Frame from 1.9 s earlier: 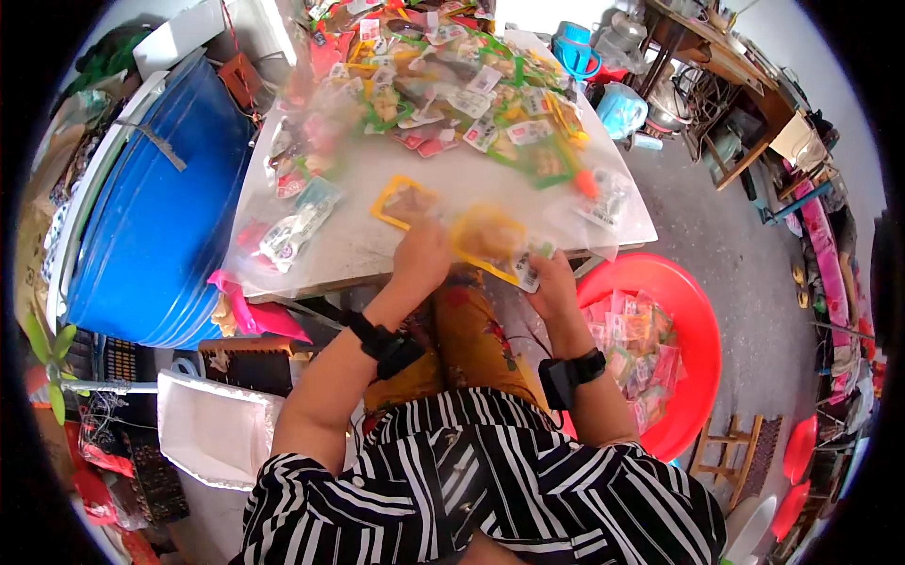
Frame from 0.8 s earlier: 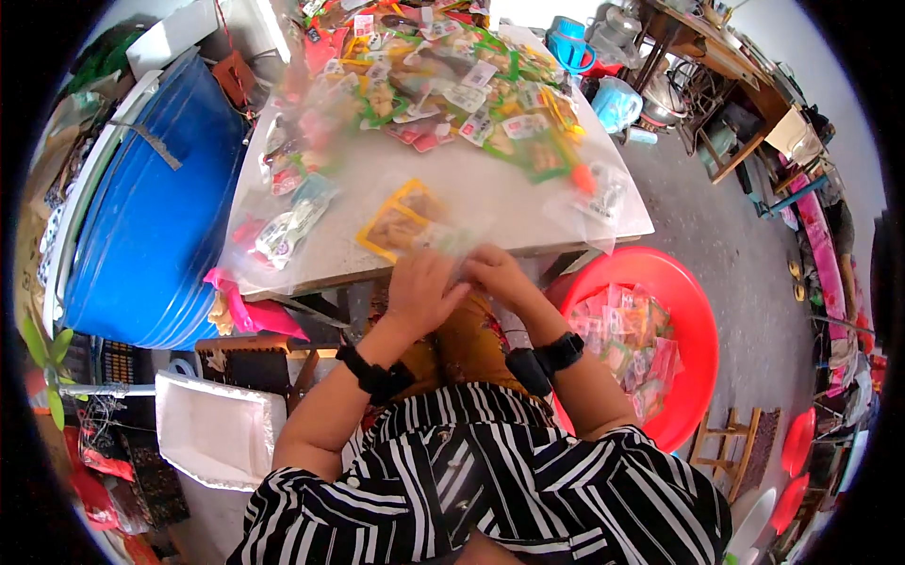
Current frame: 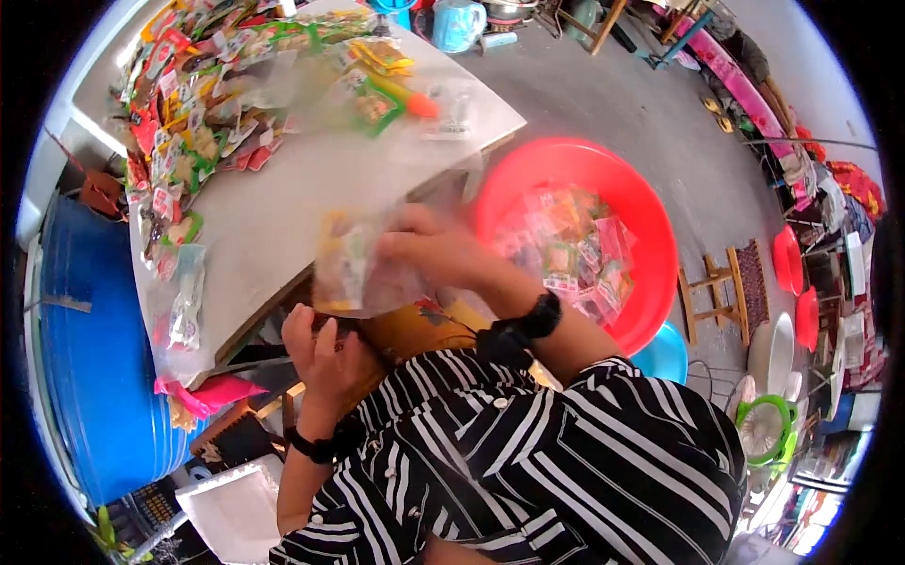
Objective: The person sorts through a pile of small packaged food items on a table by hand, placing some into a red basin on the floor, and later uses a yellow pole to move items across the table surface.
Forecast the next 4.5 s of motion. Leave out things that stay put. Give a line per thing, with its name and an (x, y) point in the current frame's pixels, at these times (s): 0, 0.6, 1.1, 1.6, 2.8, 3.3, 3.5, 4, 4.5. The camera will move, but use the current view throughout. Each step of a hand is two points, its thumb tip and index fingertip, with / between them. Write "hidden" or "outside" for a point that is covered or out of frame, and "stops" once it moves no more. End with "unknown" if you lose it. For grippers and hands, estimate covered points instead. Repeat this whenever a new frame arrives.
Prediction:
yellow snack packet: (344, 280) (532, 276) (585, 220) hidden hidden hidden hidden hidden hidden
yellow snack packet: (346, 240) (537, 245) (596, 206) hidden hidden hidden hidden hidden hidden
clear plastic bag: (365, 263) (533, 255) (588, 216) hidden hidden hidden hidden hidden hidden
clear plastic bag: hidden hidden hidden hidden hidden (237, 505) (188, 464) (284, 254) (286, 250)
left hand: (347, 334)/(332, 321) (336, 352)/(330, 339) (335, 354)/(330, 341) (318, 362)/(311, 351) (279, 508)/(277, 508) (226, 511)/(229, 514) (192, 466)/(195, 469) (288, 248)/(282, 254) (287, 242)/(284, 236)
right hand: (385, 245)/(381, 249) (551, 259)/(553, 261) (658, 242)/(656, 243) (519, 226)/(518, 226) (388, 301)/(380, 288) (385, 300)/(378, 289) (369, 303)/(366, 294) (288, 233)/(289, 233) (293, 236)/(297, 240)

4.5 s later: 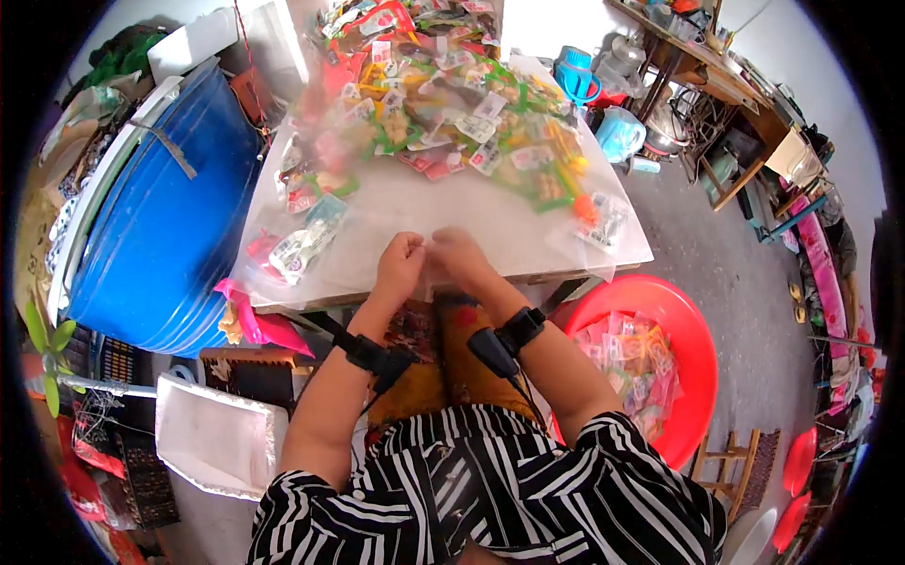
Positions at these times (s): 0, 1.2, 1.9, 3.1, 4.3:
clear plastic bag: (417, 257) (405, 248) (406, 246) (428, 246) (451, 241)
green snack packet: (539, 178) (514, 195) (471, 246) (474, 246) (453, 225)
left hand: (422, 251)/(420, 245) (422, 261)/(420, 250) (430, 258)/(423, 253) (455, 263)/(457, 245) (421, 147)/(410, 139)
right hand: (432, 250)/(433, 255) (509, 201)/(514, 192) (480, 217)/(498, 212) (504, 239)/(505, 246) (513, 254)/(515, 247)

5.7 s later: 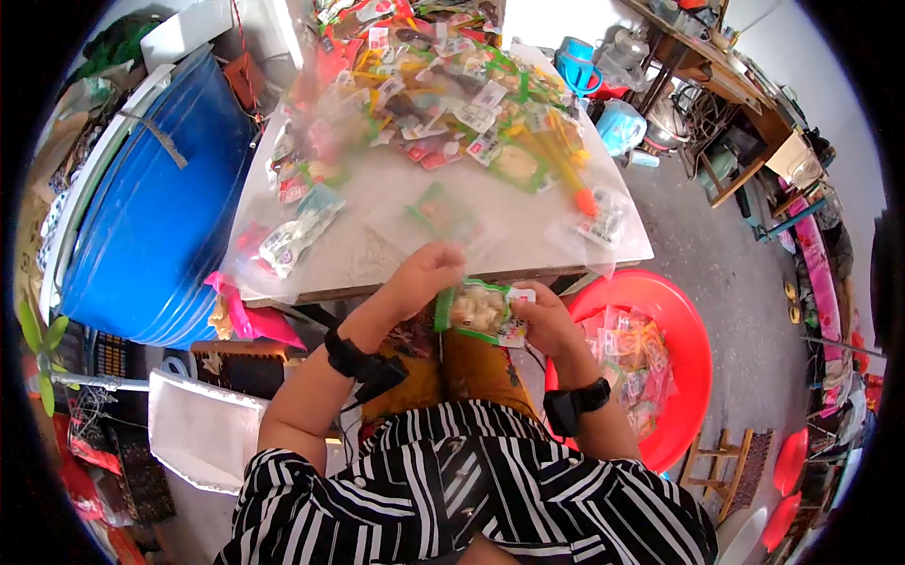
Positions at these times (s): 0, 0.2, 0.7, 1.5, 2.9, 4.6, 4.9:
clear plastic bag: (441, 226) (441, 225) (440, 228) (436, 231) (430, 236) (594, 376) (593, 371)
green snack packet: (445, 216) (446, 217) (445, 216) (444, 215) (435, 215) (598, 368) hidden
green snack packet: (484, 312) (529, 291) (521, 270) (434, 240) (410, 237) (587, 387) hidden
left hand: (459, 277)/(461, 270) (461, 267)/(454, 254) (462, 262)/(455, 261) (472, 265)/(467, 263) (446, 285)/(449, 263) (389, 353)/(391, 338) unknown
right hand: (516, 304)/(509, 288) (552, 298)/(550, 286) (546, 280)/(542, 267) (471, 256)/(469, 250) (483, 280)/(481, 272) (623, 369)/(622, 368) (624, 349)/(622, 348)

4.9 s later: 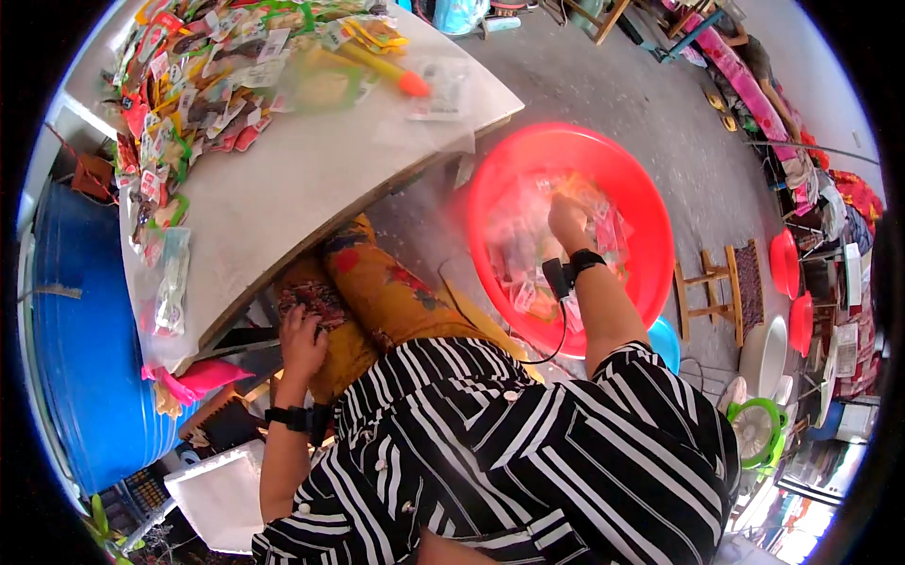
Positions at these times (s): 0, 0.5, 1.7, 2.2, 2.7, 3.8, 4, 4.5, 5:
clear plastic bag: hidden hidden (268, 497) (195, 437) (269, 241) (295, 221) (298, 217) (300, 215) (288, 217)
right hand: (556, 213)/(554, 212) (483, 251)/(482, 246) (368, 301)/(364, 295) (362, 293)/(357, 288) (281, 214)/(281, 213) (287, 192)/(298, 197) (289, 193)/(299, 198) (289, 189)/(290, 189) (284, 198)/(279, 180)

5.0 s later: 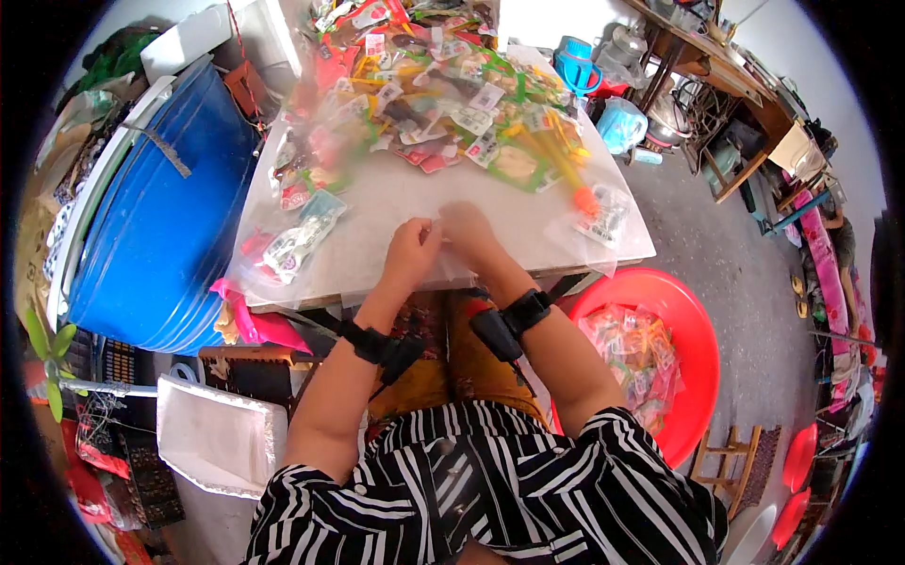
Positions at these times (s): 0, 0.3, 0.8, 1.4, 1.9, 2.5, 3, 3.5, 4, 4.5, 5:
clear plastic bag: (431, 247) (422, 241) (402, 227) (388, 225) (389, 225) (403, 227) (402, 231) (412, 227) (415, 233) (431, 220) (418, 218)
lime-bordered snack packet: (509, 164) (509, 164) (509, 164) (476, 198) (478, 207) (516, 216) (507, 223) (491, 221) (465, 235) (439, 213) (422, 213)
left hand: (439, 233)/(432, 230) (426, 233)/(421, 233) (420, 238)/(414, 241) (429, 243)/(427, 242) (432, 246)/(429, 242) (448, 245)/(438, 240) (449, 245)/(437, 237) (452, 237)/(445, 229) (452, 242)/(451, 244) (463, 246)/(465, 241) (426, 214)/(421, 201)
right hand: (437, 230)/(438, 213) (430, 232)/(427, 219) (464, 203)/(462, 191) (480, 217)/(491, 212) (479, 199)/(485, 180) (544, 217)/(541, 210) (548, 216)/(543, 209) (512, 232)/(514, 226) (506, 243)/(511, 247) (477, 233)/(474, 235) (501, 228)/(500, 221)

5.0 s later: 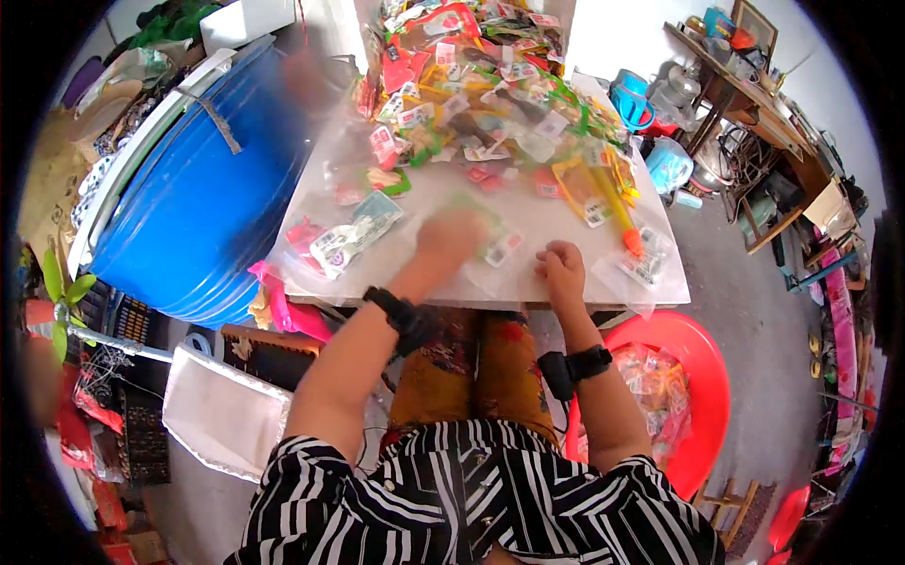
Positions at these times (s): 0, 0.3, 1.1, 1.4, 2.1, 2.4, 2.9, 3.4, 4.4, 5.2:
lime-bordered snack packet: hidden hidden (417, 145) (417, 145) (414, 144) (432, 172) (526, 248) (575, 269) (547, 273) (477, 248)
red snack packet: (385, 148) (385, 148) (385, 148) (386, 146) (395, 198) stops
left hand: (481, 232)/(476, 218) (403, 188)/(402, 182) (405, 194)/(405, 192) (403, 195)/(404, 194) (389, 158)/(394, 151) (403, 137)/(415, 128) (495, 210)/(501, 196) (510, 285)/(497, 267) (504, 266)/(497, 264) (524, 274)/(519, 271)
right hand: (548, 255)/(548, 248) (544, 259)/(543, 251) (539, 262)/(539, 254) (538, 259)/(539, 252) (535, 257)/(535, 250) (537, 250)/(539, 243) (568, 268)/(559, 248) (606, 290)/(606, 273) (577, 289)/(575, 275) (509, 266)/(506, 267)

